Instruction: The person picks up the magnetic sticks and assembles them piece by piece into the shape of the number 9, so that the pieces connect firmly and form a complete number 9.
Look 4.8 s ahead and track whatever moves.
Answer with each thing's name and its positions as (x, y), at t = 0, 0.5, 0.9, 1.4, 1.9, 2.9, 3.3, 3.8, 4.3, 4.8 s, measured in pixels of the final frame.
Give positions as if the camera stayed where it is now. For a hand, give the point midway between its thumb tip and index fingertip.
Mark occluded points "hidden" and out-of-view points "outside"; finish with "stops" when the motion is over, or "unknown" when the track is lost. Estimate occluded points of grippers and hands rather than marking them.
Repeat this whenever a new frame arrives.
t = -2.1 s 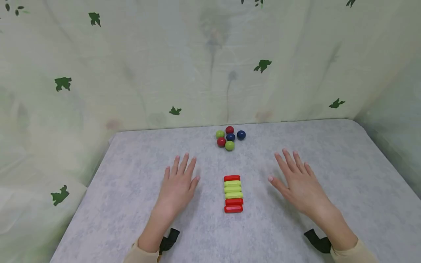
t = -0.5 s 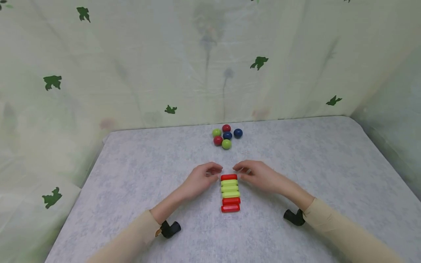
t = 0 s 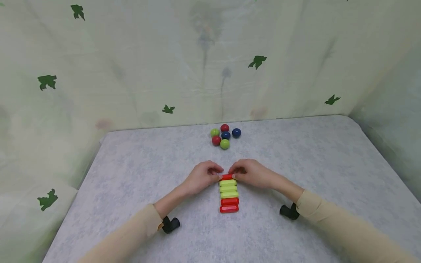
red magnetic stick: (227, 178) (227, 176) (227, 176) (225, 167) (223, 157) stops
left hand: (216, 174) (217, 176) (217, 175) (216, 167) (215, 158) stops
right hand: (225, 175) (225, 175) (225, 173) (223, 166) (221, 157) (230, 150) (235, 135) (229, 133) (230, 134) (232, 141)

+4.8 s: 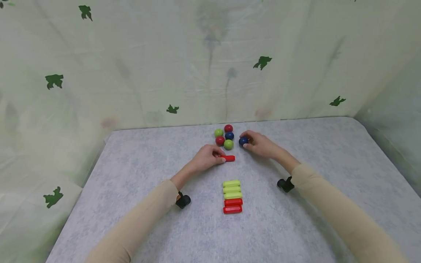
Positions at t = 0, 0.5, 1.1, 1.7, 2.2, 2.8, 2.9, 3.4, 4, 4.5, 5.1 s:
blue magnetic ball: (243, 141) (241, 152) (239, 156) stops
green magnetic ball: (228, 145) (228, 145) (228, 145) (228, 145) (228, 145) (228, 144) (228, 144) (227, 146) (218, 150) (215, 155) (215, 158)
left hand: (219, 158) (218, 158) (219, 158) (219, 158) (218, 148) (223, 144) (223, 143) (222, 146) (213, 150) (209, 154) (209, 158)
right hand: (236, 141) (234, 151) (232, 156) stops

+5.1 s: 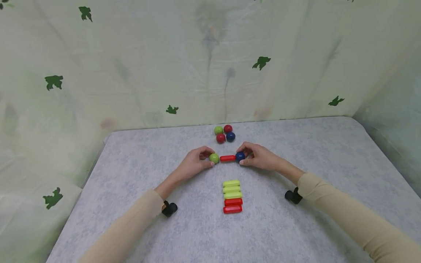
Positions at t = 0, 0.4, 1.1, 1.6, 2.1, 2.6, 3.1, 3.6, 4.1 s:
yellow-green magnetic stick: (232, 183) (232, 183) (232, 183) (232, 183) (231, 183) (231, 184) (220, 174) (213, 168) (214, 168)
left hand: (209, 159) (210, 158) (209, 157) (220, 170) (227, 182) (226, 183) (215, 172) (207, 165) (207, 165)

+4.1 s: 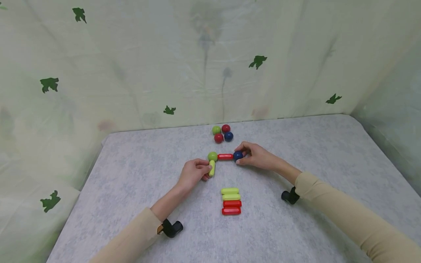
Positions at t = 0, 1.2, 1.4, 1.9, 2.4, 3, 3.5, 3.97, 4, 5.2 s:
red magnetic ball: (218, 138) (218, 138) (218, 138) (219, 138) (217, 137) (209, 144) (204, 163) (208, 179) stops
left hand: (205, 165) (204, 144) (207, 140) (215, 138) (212, 137) (204, 143) (200, 163) (202, 178) (203, 179) (204, 182)
right hand: (230, 157) (230, 157) (230, 157) (229, 157) (229, 157) (229, 157) (230, 157) (229, 157) (229, 157) (212, 170)

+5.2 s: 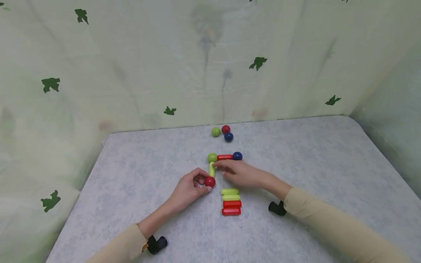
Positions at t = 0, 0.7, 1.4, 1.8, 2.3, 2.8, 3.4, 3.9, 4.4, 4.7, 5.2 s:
yellow-green magnetic stick: (230, 191) (230, 191) (230, 191) (230, 191) (230, 191) (230, 192) (230, 184) (228, 181) stops
right hand: (212, 170) (206, 172) (207, 169) (208, 171) (215, 174) (223, 190) (222, 185) (220, 182) (219, 180) (223, 177) (230, 191)

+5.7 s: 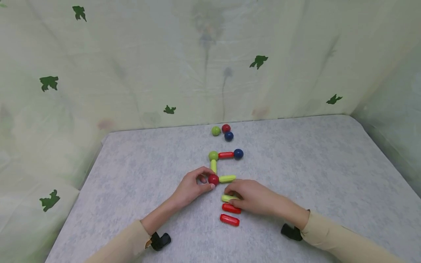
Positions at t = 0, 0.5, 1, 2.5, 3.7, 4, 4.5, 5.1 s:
yellow-green magnetic stick: (230, 199) (234, 198) (241, 182) (242, 166) stops
right hand: (222, 199) (223, 200) (232, 182) (235, 163) (237, 155) (233, 148) (228, 137) (222, 138)

